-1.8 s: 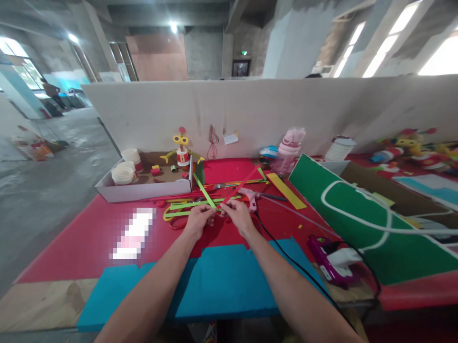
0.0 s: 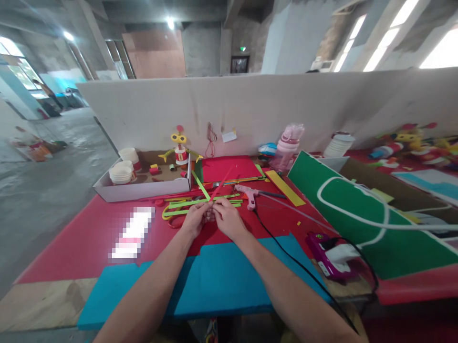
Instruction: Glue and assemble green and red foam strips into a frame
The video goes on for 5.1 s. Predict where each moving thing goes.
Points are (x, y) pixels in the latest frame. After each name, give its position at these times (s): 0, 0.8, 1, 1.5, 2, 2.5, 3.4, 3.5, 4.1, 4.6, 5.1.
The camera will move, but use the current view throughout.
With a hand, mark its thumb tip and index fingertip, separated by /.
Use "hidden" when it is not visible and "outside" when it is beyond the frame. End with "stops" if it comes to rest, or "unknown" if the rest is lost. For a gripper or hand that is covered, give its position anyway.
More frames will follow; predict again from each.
green foam strip: (202, 187) (203, 186) (206, 188) (218, 186) (219, 187) (216, 187) (229, 188) (227, 189) (229, 189) (239, 180) (247, 185)
red foam strip: (222, 184) (219, 175) (208, 173) (181, 199) (185, 199) (168, 199) (187, 185) (184, 187) (192, 182) (203, 182) (202, 185)
right hand: (216, 210)/(207, 210) (215, 207)/(218, 207) (213, 208)/(217, 209) (218, 202)/(221, 203) (218, 203)/(221, 204) (218, 203)/(220, 204) (216, 204)/(219, 205) (215, 205)/(218, 206) (215, 206)/(218, 207) (215, 205)/(218, 205) (223, 201)/(225, 201)

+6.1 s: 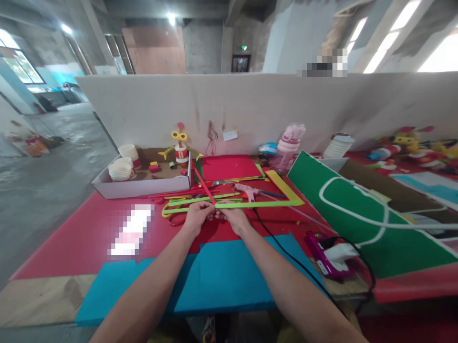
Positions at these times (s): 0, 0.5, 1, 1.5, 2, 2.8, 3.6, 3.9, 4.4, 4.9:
green foam strip: (258, 204) (252, 239) (177, 188) (174, 195) (176, 194) (168, 190) (168, 190) (169, 189) (179, 185) (189, 174)
red foam strip: (204, 186) (224, 186) (221, 185) (224, 186) (225, 187) (214, 186) (211, 186) (213, 187) (226, 190) (229, 192)
right hand: (214, 205)/(216, 205) (217, 202)/(218, 203) (217, 202)/(217, 203) (219, 202)/(218, 202) (217, 202)/(216, 202) (251, 193)/(252, 193) (253, 198)/(259, 195) (249, 191)/(257, 189) (215, 203)/(214, 205) (213, 204)/(216, 204)

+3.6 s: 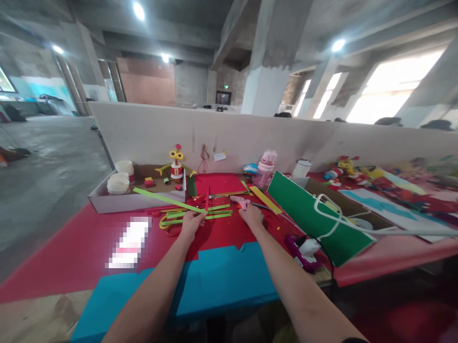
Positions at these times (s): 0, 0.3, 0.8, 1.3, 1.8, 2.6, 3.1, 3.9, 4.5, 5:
green foam strip: (170, 201) (170, 200) (180, 197) (190, 187) (198, 180) (193, 185) (200, 182) (200, 187) (202, 182) (212, 180)
red foam strip: (208, 198) (209, 199) (221, 202) (223, 203) (227, 203) (231, 207) (231, 208) (230, 204) (228, 225) (219, 253)
right hand: (242, 209)/(246, 208) (238, 203)/(245, 202) (212, 212)/(210, 215) stops

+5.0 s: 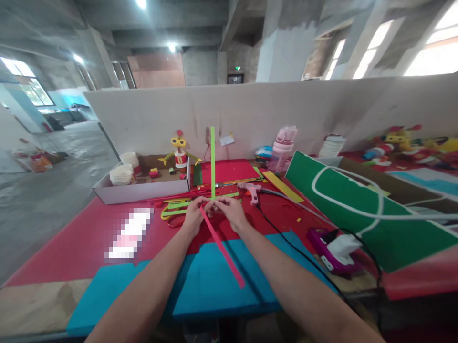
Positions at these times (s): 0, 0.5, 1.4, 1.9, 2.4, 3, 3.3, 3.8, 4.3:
green foam strip: (213, 165) (220, 164) (230, 167) (246, 179) (253, 183) (248, 184) (253, 188) (242, 190) (260, 212)
red foam strip: (222, 247) (177, 213) (177, 188) (190, 169) (183, 174) (200, 175) (203, 179) (204, 182) (206, 186)

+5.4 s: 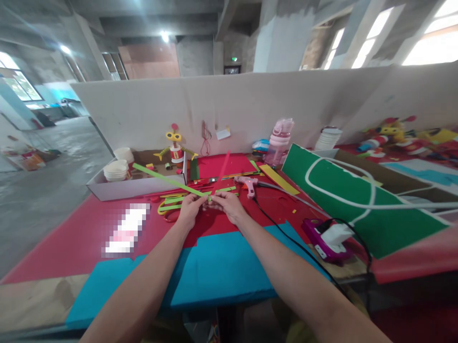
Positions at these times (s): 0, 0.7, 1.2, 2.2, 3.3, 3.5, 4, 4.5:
green foam strip: (170, 181) (177, 176) (175, 178) (194, 186) (199, 173) (194, 167) (189, 169) (193, 170)
red foam strip: (222, 173) (227, 170) (220, 183) (230, 175) (230, 187) stops
left hand: (210, 196)/(207, 200) (212, 198)/(208, 201) (212, 198)/(209, 200) (161, 178)/(160, 181) (211, 197)/(208, 200) (210, 197)/(206, 201) (202, 199)/(198, 201) (206, 199)/(204, 201)
right hand: (210, 196)/(213, 197) (210, 196)/(213, 197) (210, 195)/(212, 196) (222, 188)/(227, 191) (210, 193)/(211, 198) (219, 185)/(220, 194) (259, 166)/(252, 171) (211, 192)/(213, 196)

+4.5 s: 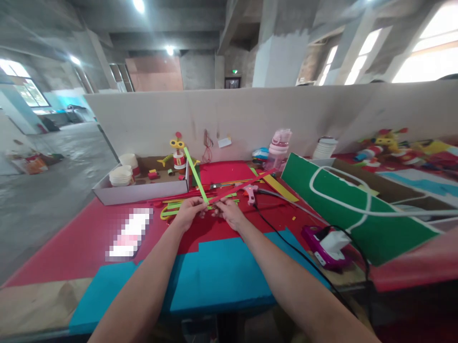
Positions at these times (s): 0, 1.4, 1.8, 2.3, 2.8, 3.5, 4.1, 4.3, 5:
green foam strip: (196, 176) (203, 187) (211, 186) (215, 185) (220, 170) (235, 173) (244, 186) (245, 186) (239, 186)
red foam strip: (229, 193) (201, 240) (182, 206) (181, 207) (183, 205) (189, 197) (197, 181) (198, 182) (195, 179)

